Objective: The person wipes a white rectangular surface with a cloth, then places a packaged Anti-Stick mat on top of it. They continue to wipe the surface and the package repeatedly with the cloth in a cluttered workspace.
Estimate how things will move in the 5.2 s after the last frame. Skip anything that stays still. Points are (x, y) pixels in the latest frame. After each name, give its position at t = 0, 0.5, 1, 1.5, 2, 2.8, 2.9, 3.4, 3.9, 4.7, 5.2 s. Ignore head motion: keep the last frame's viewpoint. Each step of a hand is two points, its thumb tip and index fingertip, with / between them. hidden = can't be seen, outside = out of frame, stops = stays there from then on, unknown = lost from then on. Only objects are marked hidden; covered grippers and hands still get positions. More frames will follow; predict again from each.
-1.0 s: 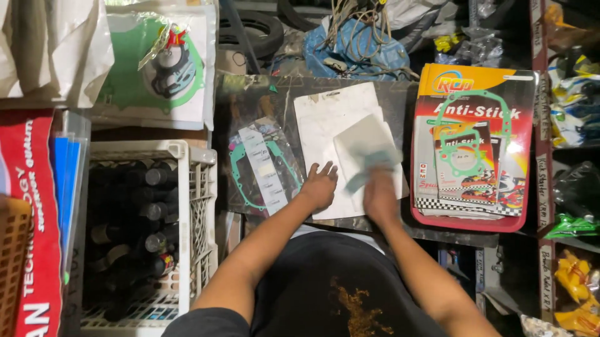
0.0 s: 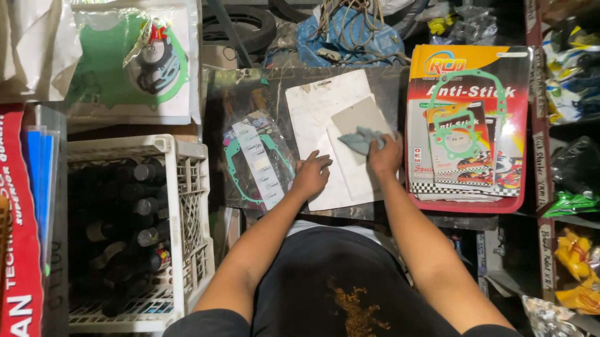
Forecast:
grey-green cloth: (361, 140) (353, 164) (346, 170) (385, 165) (450, 181) (375, 151) (361, 165) (358, 157) (354, 149) (330, 136) (339, 161)
small Anti-Stick gasket pack with grey back: (363, 127) (350, 138) (344, 138) (410, 123) (451, 155) (467, 153) stops
Anti-Stick gasket pack with white back: (354, 164) (354, 164) (354, 164) (354, 164) (354, 164) (354, 164) (356, 140) (358, 144) (354, 149) stops
left hand: (326, 170)/(333, 164) (331, 159)/(328, 149) (329, 158)/(327, 148) (361, 123)/(388, 136) (438, 167)/(435, 157) (342, 157)/(330, 143) (333, 162)/(323, 151) (328, 152)/(325, 143) (324, 181)/(332, 162) (317, 184)/(333, 170) (317, 173)/(334, 151)
right hand: (372, 141)/(379, 139) (355, 169)/(359, 167) (345, 172)/(350, 170) (394, 169)/(393, 167) (469, 172)/(473, 175) (397, 156)/(401, 148) (375, 164)/(379, 160) (369, 157)/(375, 157) (355, 156)/(365, 139) (330, 141)/(331, 128) (337, 179)/(334, 157)

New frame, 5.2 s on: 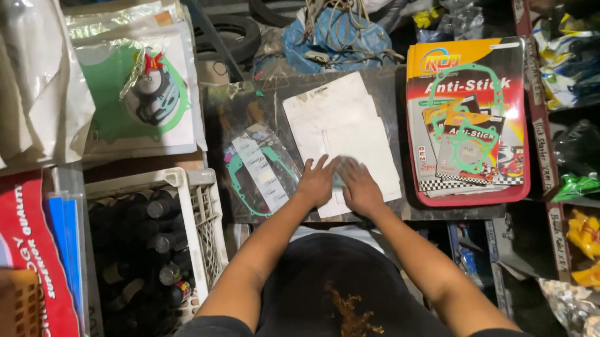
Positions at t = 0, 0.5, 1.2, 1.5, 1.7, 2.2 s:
grey-green cloth: (344, 168) (377, 173) (380, 186) (380, 185) (374, 188) (353, 188)
Anti-Stick gasket pack with white back: (361, 154) (361, 154) (361, 154) (361, 154) (353, 154) (349, 153)
left hand: (324, 184)/(338, 159) (335, 190)/(337, 165) (346, 190)/(337, 168) (352, 186)/(338, 170) (348, 172)/(336, 167) (331, 178)/(317, 167)
right hand: (344, 186)/(338, 165) (377, 181)/(393, 165) (391, 191)/(396, 173) (392, 190)/(392, 177) (387, 195)/(385, 185) (370, 199)/(383, 175)

